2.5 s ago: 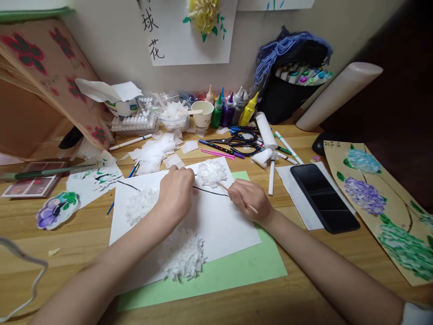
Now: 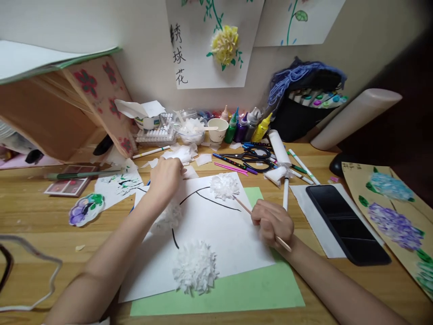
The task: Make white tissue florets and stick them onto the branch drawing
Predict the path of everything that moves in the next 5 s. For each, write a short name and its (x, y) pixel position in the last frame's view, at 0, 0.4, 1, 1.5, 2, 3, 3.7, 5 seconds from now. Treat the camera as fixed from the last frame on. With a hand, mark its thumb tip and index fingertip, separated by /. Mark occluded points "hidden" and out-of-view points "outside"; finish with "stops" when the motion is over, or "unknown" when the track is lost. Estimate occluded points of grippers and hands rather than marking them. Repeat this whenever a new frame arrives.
wooden craft stick: (262, 224) (262, 224) (285, 220) (266, 211) (262, 204) (262, 207) (272, 215) (270, 184)
small white tissue square: (189, 172) (190, 173) (241, 197) (239, 190) (238, 194) (237, 195) (243, 195) (253, 188)
left hand: (185, 172)/(183, 173) (185, 173)/(185, 174) (239, 192)/(238, 194) (223, 189)/(225, 187) (201, 199)/(199, 194) (201, 199)/(199, 194) (201, 200)/(200, 195) (237, 206)/(234, 176)
right hand: (262, 219)/(259, 231) (262, 218)/(259, 231) (292, 213)/(282, 227) (263, 202)/(261, 215) (257, 194)/(256, 209) (258, 199)/(256, 213) (270, 206)/(268, 222) (256, 189)/(264, 188)

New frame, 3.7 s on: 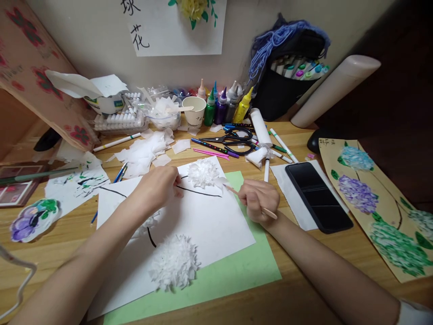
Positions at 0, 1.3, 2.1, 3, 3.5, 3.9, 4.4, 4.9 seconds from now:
white paper with branch drawing and tissue flowers: (173, 227) (173, 227) (173, 227) (134, 175) (160, 193) (173, 215) (178, 220) (180, 219)
wooden craft stick: (250, 201) (248, 166) (248, 169) (264, 172) (265, 168) (234, 136) (148, 147) (126, 137)
small white tissue square: (222, 183) (233, 173) (234, 178) (245, 172) (245, 171) (220, 147) (153, 167) (153, 167)
left hand: (178, 192)/(178, 186) (216, 196)/(213, 163) (78, 246)/(88, 236) (0, 215)/(44, 195) (60, 213)/(81, 203) (92, 234)/(108, 222) (93, 239)/(103, 239) (92, 236)/(104, 240)
right hand: (248, 193)/(247, 209) (235, 175)/(243, 174) (237, 173)/(245, 175) (253, 172)/(260, 176) (253, 169)/(259, 174) (226, 146)/(232, 148) (160, 160)/(158, 166) (155, 146)/(135, 151)

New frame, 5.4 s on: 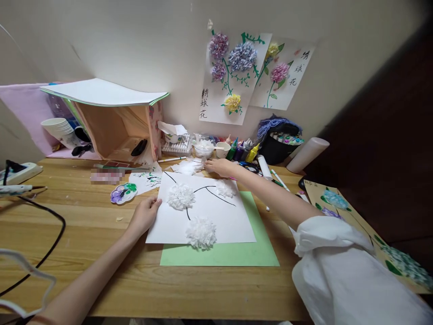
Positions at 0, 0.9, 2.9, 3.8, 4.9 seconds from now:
wooden craft stick: (202, 169) hidden (213, 166) stops
small folded wad of white tissue: (264, 184) (264, 184) (263, 183) (240, 193) (238, 208)
right hand: (216, 168)/(205, 168) (250, 199)/(246, 203) (262, 191)/(258, 185) (247, 196)/(249, 186) (245, 211)/(243, 199)

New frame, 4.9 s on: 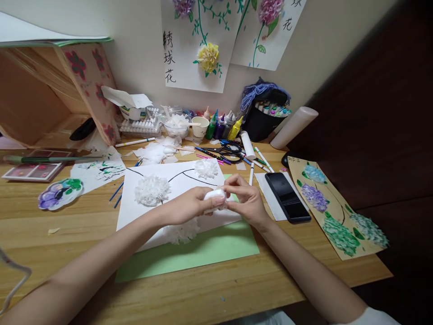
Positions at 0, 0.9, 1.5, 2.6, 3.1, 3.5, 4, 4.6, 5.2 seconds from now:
small folded wad of white tissue: (215, 198) (213, 192) (212, 190) (219, 193) (223, 190) (219, 188) (210, 184) (242, 161) (240, 164)
torn scrap of white tissue: hidden hidden hidden hidden (238, 197) (231, 193) (279, 160) (266, 166) (247, 173)
left hand: (227, 198)/(216, 211) (215, 195)/(206, 199) (212, 190)/(205, 204) (230, 201)/(231, 187) (233, 192)/(233, 185) (229, 191)/(229, 186) (221, 179)/(214, 189) (241, 164)/(238, 162) (226, 158)/(223, 167)
right hand: (220, 204)/(217, 190) (227, 197)/(224, 196) (221, 197)/(208, 188) (220, 203)/(213, 190) (236, 193)/(231, 193) (227, 202)/(226, 183) (277, 163)/(269, 165) (269, 160)/(267, 163) (251, 164)/(247, 174)

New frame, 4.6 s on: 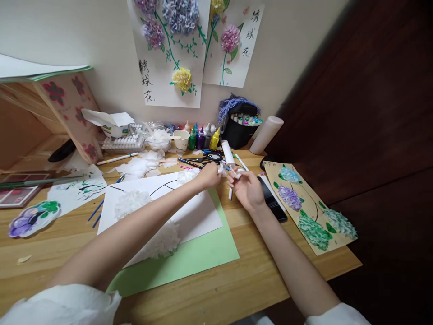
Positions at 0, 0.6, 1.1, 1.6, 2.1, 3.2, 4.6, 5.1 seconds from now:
torn scrap of white tissue: (237, 174) (221, 182) (207, 189) (205, 188) (204, 187) (197, 184) hidden hidden
left hand: (220, 172)/(218, 171) (197, 171)/(198, 179) (205, 195)/(208, 183) (204, 196)/(213, 194) (207, 184)/(209, 181) (207, 185)/(204, 185) (199, 184)/(220, 186) (183, 184)/(210, 191)
right hand: (239, 168)/(238, 171) (222, 174)/(221, 183) (208, 185)/(206, 178) (206, 194)/(200, 187) (211, 189)/(209, 174) (232, 195)/(230, 201) (172, 246)/(156, 215) (185, 225)/(174, 210)

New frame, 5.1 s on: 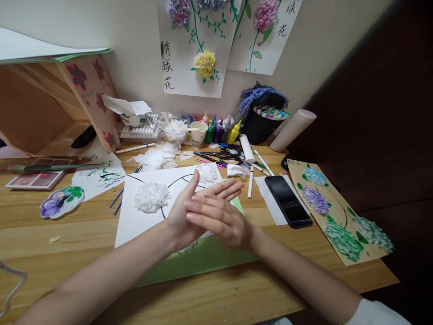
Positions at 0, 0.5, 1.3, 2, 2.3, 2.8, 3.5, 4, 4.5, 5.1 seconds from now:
left hand: (214, 179)/(238, 189) (119, 194)/(128, 193) (154, 229)/(146, 242) (162, 229)/(152, 239) (162, 229)/(152, 239) (162, 227)/(151, 237) (162, 227)/(151, 238) (162, 227)/(152, 238) (172, 218)/(166, 229) (222, 219)/(217, 196)
right hand: (212, 223)/(198, 205) (222, 180)/(215, 177) (226, 205)/(216, 194) (230, 221)/(219, 199) (231, 219)/(221, 198) (229, 215)/(222, 191) (228, 213)/(216, 195) (227, 218)/(217, 197) (220, 221)/(211, 194) (226, 205)/(214, 190)

